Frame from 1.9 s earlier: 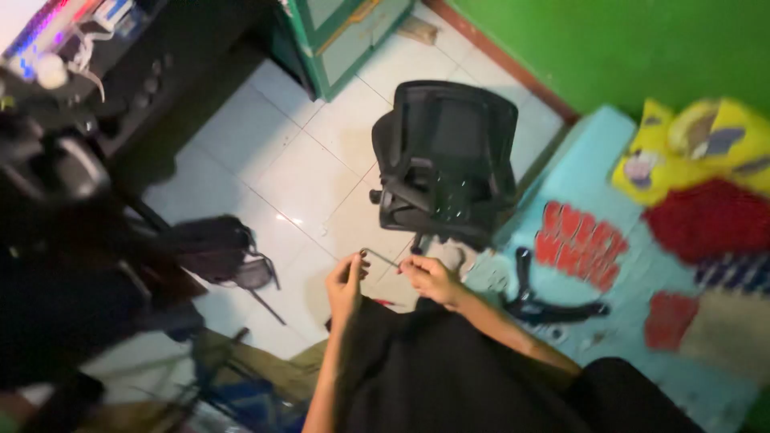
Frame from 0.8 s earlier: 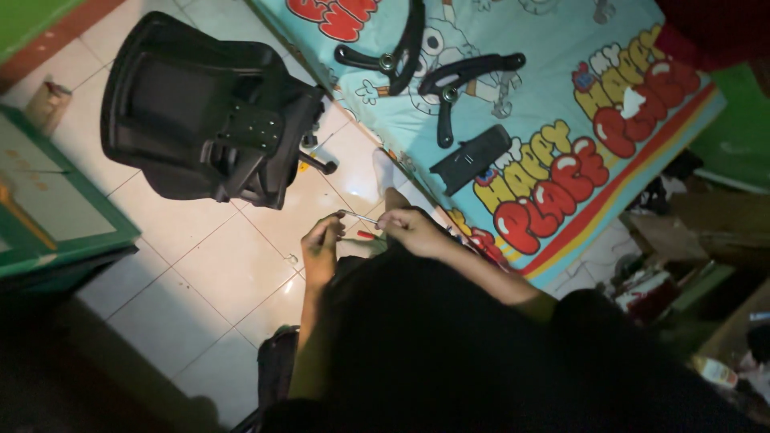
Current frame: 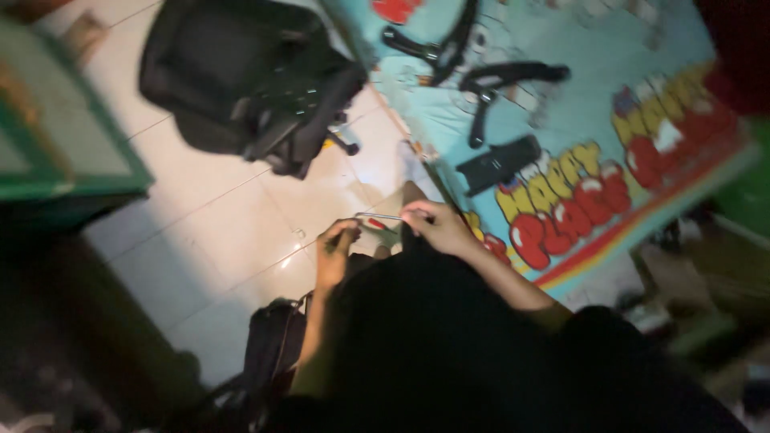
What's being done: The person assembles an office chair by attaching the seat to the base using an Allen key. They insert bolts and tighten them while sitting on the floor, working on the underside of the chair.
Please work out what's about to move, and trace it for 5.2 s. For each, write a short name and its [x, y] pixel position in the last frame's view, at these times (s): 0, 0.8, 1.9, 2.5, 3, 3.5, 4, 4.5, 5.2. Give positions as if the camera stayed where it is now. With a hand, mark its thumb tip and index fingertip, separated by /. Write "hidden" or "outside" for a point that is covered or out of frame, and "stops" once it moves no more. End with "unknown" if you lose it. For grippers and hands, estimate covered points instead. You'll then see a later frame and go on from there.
metal Allen key: [378, 216] [314, 233] [286, 196] [369, 178] [407, 204] [411, 205] [403, 204] [395, 210] [404, 219]
left hand: [355, 226]/[361, 224] [300, 250]/[311, 244] [273, 252]/[284, 243] [315, 225]/[325, 222] [388, 204]/[392, 201] [393, 200]/[397, 201] [384, 199]/[391, 197] [369, 195]/[377, 198] [384, 203]/[395, 208]
right hand: [406, 218]/[404, 218] [335, 222]/[334, 222] [298, 192]/[303, 198] [381, 185]/[378, 195] [424, 218]/[415, 223] [426, 221]/[423, 219] [424, 216]/[419, 217] [418, 227]/[415, 227] [421, 234]/[418, 234]

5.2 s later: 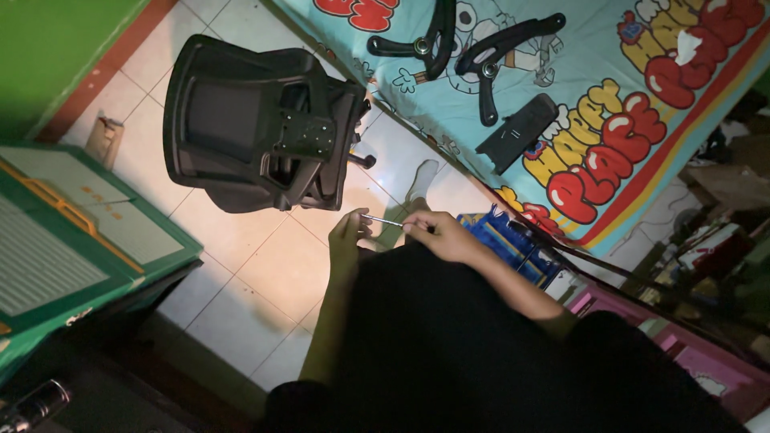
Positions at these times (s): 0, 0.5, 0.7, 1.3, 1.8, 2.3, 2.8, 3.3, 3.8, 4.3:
metal Allen key: [383, 220] [388, 227] [393, 223] [442, 190] [469, 149] [403, 124] [345, 81] [322, 65] [316, 52] [302, 43]
black mesh chair backrest: [244, 120] [244, 120] [244, 120] [244, 120] [244, 120] [244, 120] [244, 120] [224, 120] [225, 133] [220, 123]
black chair seat with wheeled base: [280, 154] [280, 154] [280, 154] [280, 154] [280, 154] [280, 154] [280, 154] [280, 154] [253, 139] [262, 129]
left hand: [355, 214]/[368, 211] [364, 219]/[371, 217] [370, 210]/[380, 207] [424, 176]/[426, 172] [452, 140]/[452, 137] [375, 172]/[375, 165] [301, 174]/[304, 165] [279, 142]/[276, 139] [267, 148]/[262, 156] [252, 155]/[249, 159]
right hand: [406, 229]/[403, 229] [409, 239]/[407, 240] [415, 238]/[412, 236] [465, 216]/[462, 212] [483, 165]/[471, 160] [406, 136]/[413, 147] [346, 96]/[346, 111] [326, 77]/[327, 92] [319, 63]/[321, 77] [306, 58]/[310, 71]

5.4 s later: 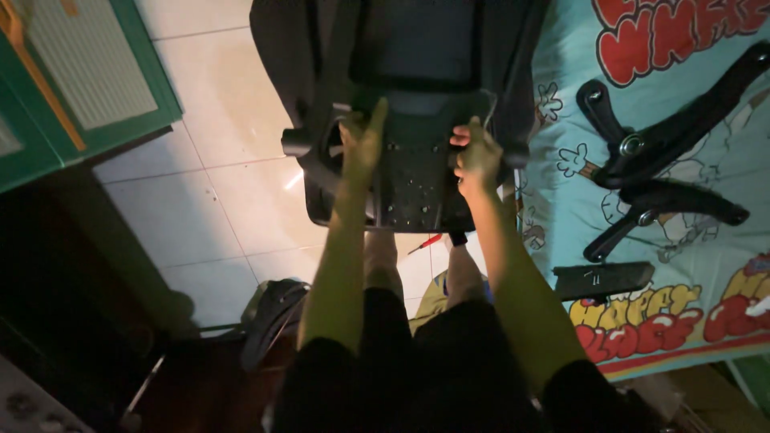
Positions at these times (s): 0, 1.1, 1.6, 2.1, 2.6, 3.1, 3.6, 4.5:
metal Allen key: [490, 108] [530, 74] hidden hidden hidden hidden hidden [400, 248]
black mesh chair backrest: [415, 78] [414, 75] [442, 204] [454, 249] [456, 229] [442, 200] [395, 168] [348, 172]
left hand: [384, 106]/[373, 111] [369, 116]/[350, 88] [388, 126]/[379, 112] [388, 142]/[379, 125] [382, 198]/[374, 181] [387, 195]/[378, 178] [370, 177]/[367, 157] [325, 174]/[326, 143]
right hand: [476, 120]/[459, 133] [530, 92]/[506, 69] [524, 131]/[500, 120] [506, 155]/[484, 154] [496, 201]/[478, 205] [486, 169]/[473, 183] [470, 156]/[460, 169] [385, 242]/[387, 223]

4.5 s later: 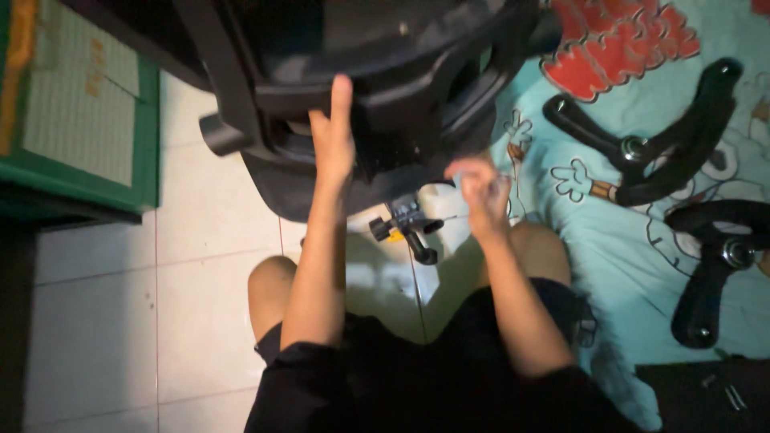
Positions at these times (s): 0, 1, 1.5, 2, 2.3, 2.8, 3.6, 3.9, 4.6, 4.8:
metal Allen key: [494, 188] [489, 129] [455, 240] [432, 231] [438, 219] [474, 187] [452, 154] [452, 155] [415, 188] [430, 205]
black mesh chair backrest: [373, 60] [366, 106] [349, 125] [371, 99] [387, 81] [381, 89] [377, 107] [382, 111] [422, 123] [391, 117]
black chair seat with wheeled base: [367, 180] [367, 180] [350, 201] [358, 209] [361, 183] [350, 185] stops
left hand: [339, 90]/[331, 78] [389, 87]/[369, 64] [372, 86]/[358, 76] unknown
right hand: [468, 178]/[454, 164] [460, 118]/[476, 99] [431, 225]/[420, 234] [399, 209]/[397, 229] [403, 200]/[401, 217] [446, 163]/[447, 154] [440, 149]/[446, 140] [440, 150]/[443, 146] [414, 177]/[447, 159] [421, 182]/[451, 165]

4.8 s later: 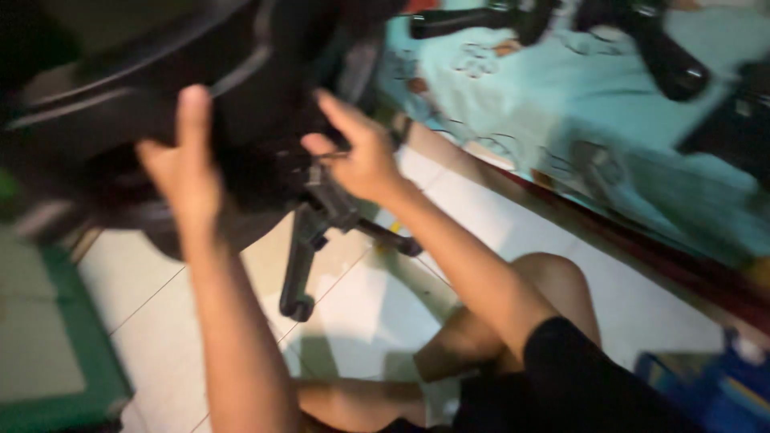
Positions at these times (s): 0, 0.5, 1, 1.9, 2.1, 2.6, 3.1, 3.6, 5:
metal Allen key: [337, 155] [356, 183] [357, 113] [353, 195] [353, 189] [354, 174] [351, 178] [354, 171] [368, 168]
black mesh chair backrest: [205, 84] [168, 107] [173, 104] [166, 118] [154, 125] [177, 138] [186, 146] [172, 165] [181, 147]
black chair seat with wheeled base: [265, 210] [253, 225] [249, 220] [260, 230] [247, 236] [260, 229] [269, 229] [272, 231] [281, 213]
left hand: [193, 94]/[158, 75] [189, 86]/[146, 84] [208, 89]/[162, 83] [248, 99]/[238, 108] [227, 117]/[194, 112] [203, 137]/[174, 127] [198, 119]/[179, 113] [217, 136]/[186, 129] [170, 116]/[163, 105]
right hand: [307, 139]/[321, 95] [334, 176]/[334, 162] [340, 113]/[339, 133] [333, 151]/[333, 131] [316, 181]/[324, 141] [309, 191]/[317, 156] [308, 192]/[316, 153] [310, 191]/[311, 158] [336, 169]/[337, 153]

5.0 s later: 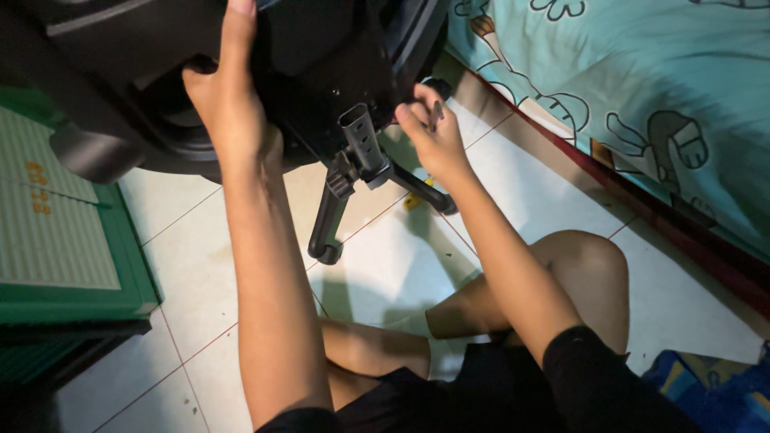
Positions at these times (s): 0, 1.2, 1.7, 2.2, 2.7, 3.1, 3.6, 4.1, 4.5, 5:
metal Allen key: [434, 114] [756, 103] [422, 51] [435, 46] [443, 66] [469, 95] [652, 170] outside outside hidden
black mesh chair backrest: [241, 60] hidden outside [271, 24] [278, 33] [266, 18] [266, 18] hidden hidden hidden
right hand: [400, 110]/[403, 92] [692, 102]/[688, 93] [379, 52]/[379, 23] [371, 28]/[401, 9] [385, 49]/[407, 27] [418, 74]/[429, 57] [591, 128]/[584, 120] outside outside outside

